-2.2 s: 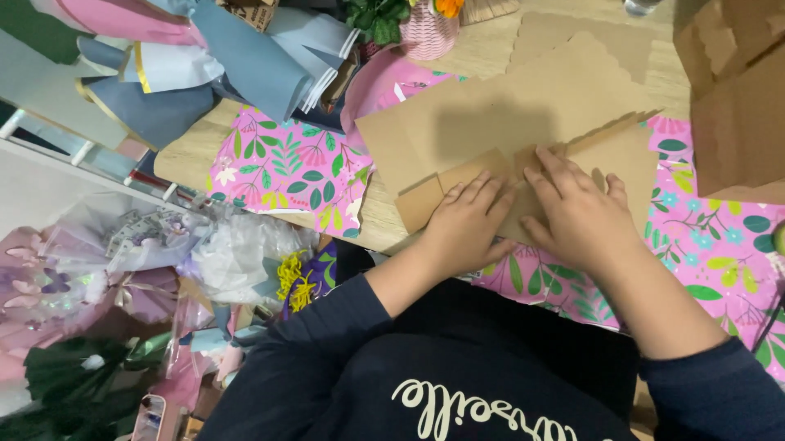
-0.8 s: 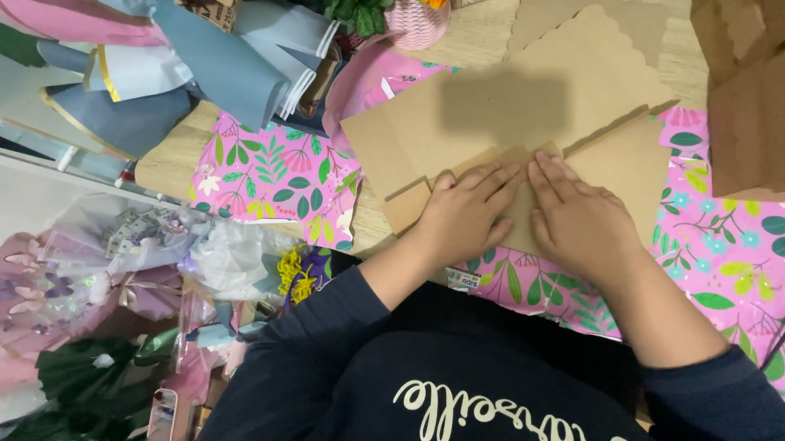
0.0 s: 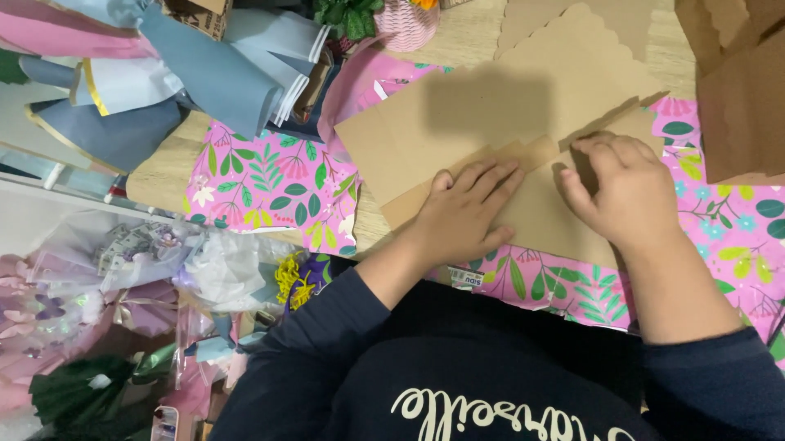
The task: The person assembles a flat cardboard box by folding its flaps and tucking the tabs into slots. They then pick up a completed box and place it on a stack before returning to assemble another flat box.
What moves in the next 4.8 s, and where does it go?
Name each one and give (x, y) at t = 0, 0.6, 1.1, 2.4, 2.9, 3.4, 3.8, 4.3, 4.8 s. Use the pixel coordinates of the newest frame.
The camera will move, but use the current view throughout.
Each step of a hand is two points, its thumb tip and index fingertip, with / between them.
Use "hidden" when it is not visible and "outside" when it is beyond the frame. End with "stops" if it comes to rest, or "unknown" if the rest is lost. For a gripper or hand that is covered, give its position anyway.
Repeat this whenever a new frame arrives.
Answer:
flat brown cardboard box blank with scalloped edges: (491, 119) (488, 125) (491, 123) (488, 119) (489, 124) (493, 127) (494, 126) (500, 132) (495, 150)
left hand: (513, 231)/(519, 171) (512, 231)/(518, 172) (511, 231)/(517, 172) (540, 227)/(564, 160) (538, 226)/(565, 158) (536, 225)/(565, 158) (537, 222)/(565, 157) (445, 214)/(439, 184) (444, 265)/(434, 260)
right hand: (563, 169)/(576, 149) (557, 180)/(560, 140) (568, 171)/(582, 123) (593, 147)/(639, 106) (594, 147)/(635, 105) (594, 159)/(625, 113) (597, 158)/(618, 119) (598, 161)/(618, 118) (577, 180)/(607, 145)

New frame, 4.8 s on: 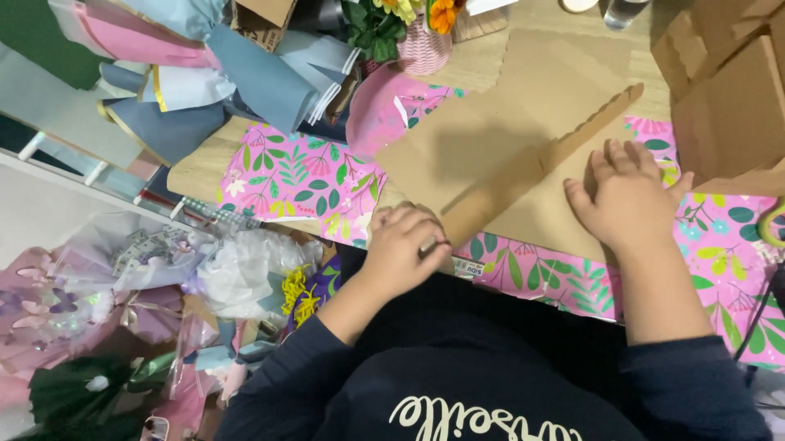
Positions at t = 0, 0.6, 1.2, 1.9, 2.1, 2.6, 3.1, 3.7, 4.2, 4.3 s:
flat brown cardboard box blank with scalloped edges: (497, 147) (512, 150) (516, 174) (533, 193) (535, 192) (528, 193) (513, 195) (493, 185) (499, 184) (498, 181)
left hand: (449, 249)/(440, 244) (409, 194)/(390, 177) (479, 285)/(455, 281) (496, 300)/(473, 296) (463, 238)/(455, 229) (399, 185)/(369, 158) (383, 176)/(353, 160) (372, 202)/(346, 174) (509, 263)/(513, 226) (545, 257)/(545, 219)
right hand: (569, 180)/(595, 154) (530, 278)/(552, 248) (590, 256)/(615, 230) (575, 296)/(557, 284) (603, 298)/(589, 293) (652, 294)/(639, 290) (631, 296)/(620, 288) (606, 270)/(589, 248) (579, 259)/(580, 240) (587, 236)/(592, 222)

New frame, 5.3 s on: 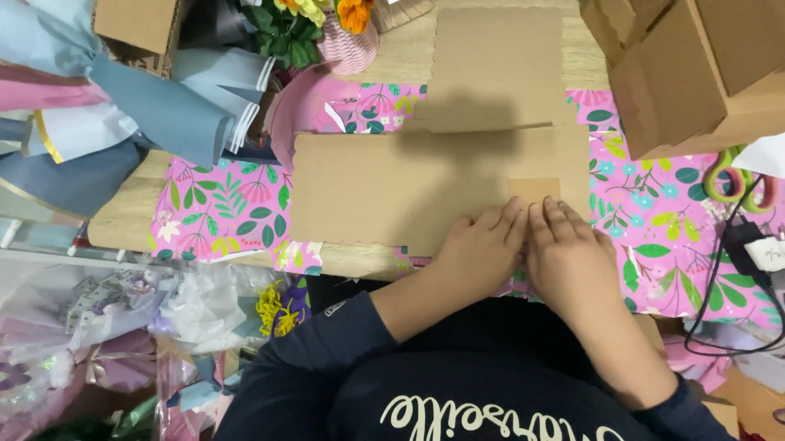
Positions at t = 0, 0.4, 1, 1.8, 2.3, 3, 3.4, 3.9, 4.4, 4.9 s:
left hand: (516, 249)/(524, 216) (471, 281)/(500, 235) (432, 265)/(431, 224) (460, 210)/(451, 173) (463, 217)/(477, 198) (468, 263)/(469, 206) (401, 267)/(397, 224) (423, 271)/(410, 243) (419, 230)/(408, 217) (424, 248)/(429, 232)
right hand: (533, 239)/(537, 208) (523, 269)/(534, 211) (507, 272)/(513, 216) (504, 194)/(516, 157) (490, 215)/(492, 198) (482, 261)/(496, 213) (496, 260)/(514, 218) (462, 281)/(464, 226) (454, 219)/(460, 202) (449, 257)/(448, 234)

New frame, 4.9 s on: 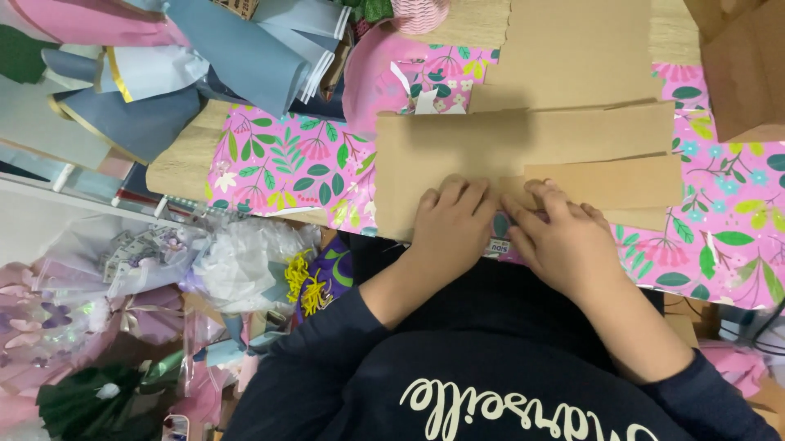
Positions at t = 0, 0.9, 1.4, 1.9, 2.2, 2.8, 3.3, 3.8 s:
flat brown cardboard box blank with scalloped edges: (525, 159) (538, 143) (538, 141) (534, 138) (536, 138) (537, 140) (538, 139) (550, 138)
left hand: (488, 216)/(495, 200) (450, 224)/(445, 198) (441, 220)/(444, 201) (441, 200)/(438, 187) (453, 235)/(444, 193) (468, 255)/(458, 195) (460, 254)/(455, 197) (425, 243)/(430, 194)
right hand: (512, 227)/(512, 205) (488, 233)/(505, 182) (498, 212)/(506, 179) (488, 188)/(517, 169) (493, 188)/(517, 168) (466, 253)/(469, 200) (486, 245)/(486, 195) (505, 240)/(506, 190)

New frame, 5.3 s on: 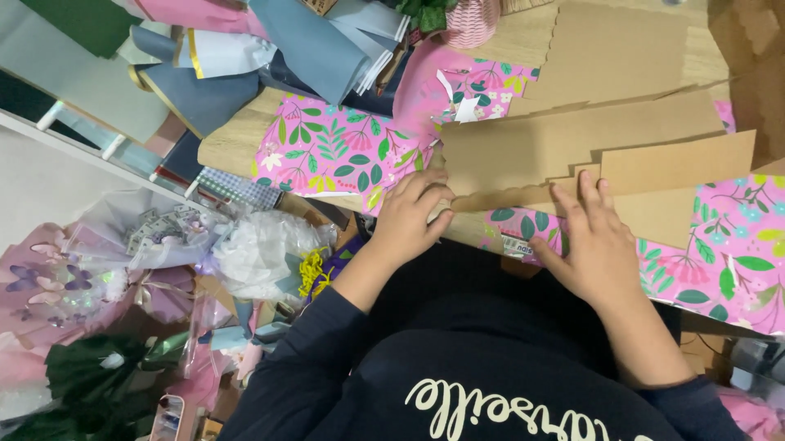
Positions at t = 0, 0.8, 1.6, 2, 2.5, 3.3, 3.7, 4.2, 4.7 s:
flat brown cardboard box blank with scalloped edges: (586, 149) (588, 169) (587, 163) (589, 165) (591, 156) (546, 162) (541, 169) (531, 163) (523, 157)
left hand: (450, 211)/(449, 197) (482, 228)/(475, 193) (455, 200)/(465, 192) (453, 202)/(466, 192) (498, 260)/(482, 236) (394, 191)/(394, 181) (492, 215)/(502, 193) (535, 220)/(539, 197) (545, 232)/(558, 208)
right hand: (536, 241)/(555, 189) (518, 250)/(516, 247) (529, 256)/(519, 258) (540, 261)/(529, 264) (514, 253)/(528, 214) (652, 230)/(688, 207) (636, 233)/(647, 234) (588, 244)/(593, 220) (576, 273)/(583, 237)

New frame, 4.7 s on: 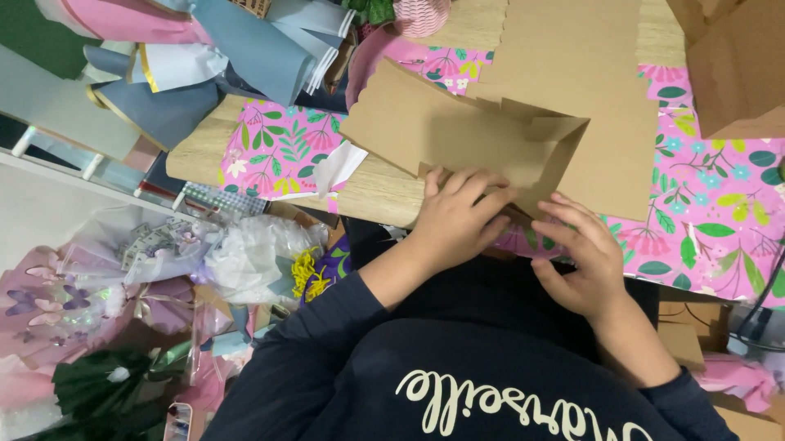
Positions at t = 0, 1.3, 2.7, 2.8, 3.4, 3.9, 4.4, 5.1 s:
left hand: (504, 217)/(513, 192) (474, 216)/(473, 212) (477, 222)/(474, 244) (479, 219)/(476, 240) (482, 220)/(488, 226) (480, 220)/(478, 228) (479, 222)/(479, 229) (482, 221)/(480, 234)
right hand: (528, 256)/(535, 220) (505, 228)/(510, 220) (507, 203)/(522, 230) (508, 203)/(524, 230) (506, 204)/(524, 224) (512, 212)/(506, 218) (499, 210)/(514, 230) (493, 214)/(499, 219)

